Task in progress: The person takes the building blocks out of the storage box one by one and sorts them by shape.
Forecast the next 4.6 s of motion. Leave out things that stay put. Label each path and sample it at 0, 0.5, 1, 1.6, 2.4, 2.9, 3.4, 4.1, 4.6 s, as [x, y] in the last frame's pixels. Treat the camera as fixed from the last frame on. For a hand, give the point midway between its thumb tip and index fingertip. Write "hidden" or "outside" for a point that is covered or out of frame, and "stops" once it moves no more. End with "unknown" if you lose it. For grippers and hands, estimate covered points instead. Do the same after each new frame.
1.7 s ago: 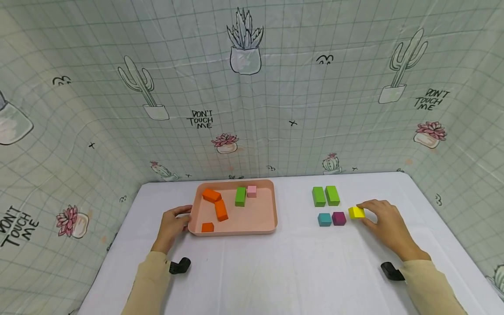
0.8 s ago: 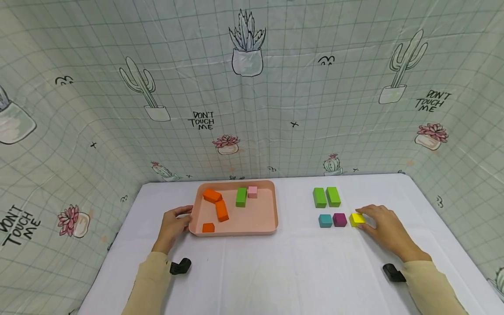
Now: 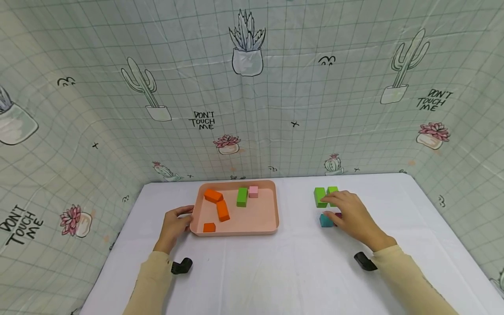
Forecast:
pink cube block: [254, 192] [254, 192] [254, 192] [254, 192] [253, 192] [253, 194] [256, 199] [282, 194] [315, 196]
right hand: [323, 206] [290, 204] [271, 198] [259, 191] [254, 191] [255, 193] [257, 197] [282, 194] [316, 196]

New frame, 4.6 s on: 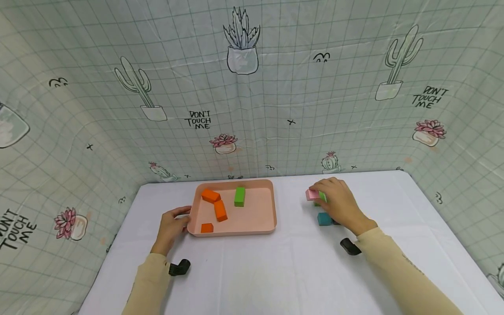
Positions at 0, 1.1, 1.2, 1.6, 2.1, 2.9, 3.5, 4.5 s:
pink cube block: [312, 194] [374, 212] [374, 214] stops
right hand: [313, 194] [375, 212] [374, 213] [372, 216] [371, 214] [312, 208] [278, 202] [242, 194]

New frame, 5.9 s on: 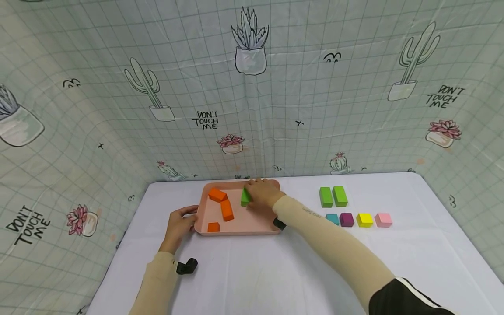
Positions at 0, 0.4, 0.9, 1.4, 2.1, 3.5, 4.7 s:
green rectangular block: [247, 197] [248, 201] [264, 193] [297, 186] [347, 186] [359, 198] [359, 198]
right hand: [248, 197] [248, 199] [264, 193] [297, 185] [347, 186] [354, 193] [286, 198]

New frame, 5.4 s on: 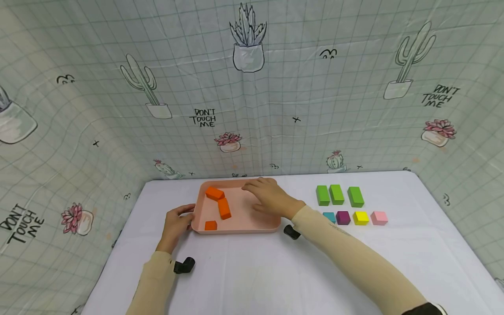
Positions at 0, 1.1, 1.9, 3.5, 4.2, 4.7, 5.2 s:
orange rectangular block: [224, 208] [224, 208] [225, 210] [305, 189] [355, 186] [374, 192] [374, 195]
right hand: [250, 198] [226, 205] [225, 209] [307, 189] [355, 187] [374, 192] [374, 195]

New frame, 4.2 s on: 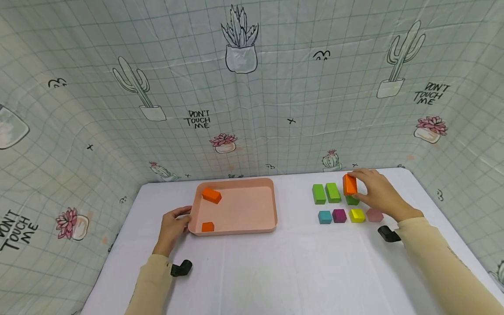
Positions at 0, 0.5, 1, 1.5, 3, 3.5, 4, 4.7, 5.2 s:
orange rectangular block: [350, 185] [369, 190] [369, 193] [368, 193] [369, 197] stops
right hand: [350, 185] [369, 190] [369, 193] [368, 194] [294, 200] [269, 203] [246, 213] [223, 219] [213, 221]

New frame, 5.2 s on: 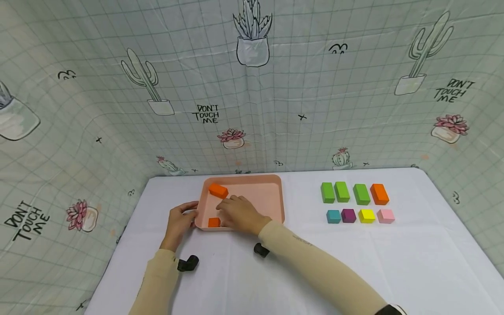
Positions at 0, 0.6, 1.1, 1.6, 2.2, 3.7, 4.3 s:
orange cube block: [214, 222] [214, 223] [228, 220] [251, 205] [277, 200] [385, 207] [407, 214]
right hand: [221, 215] [216, 220] [230, 219] [253, 203] [281, 199] [388, 209] [410, 215]

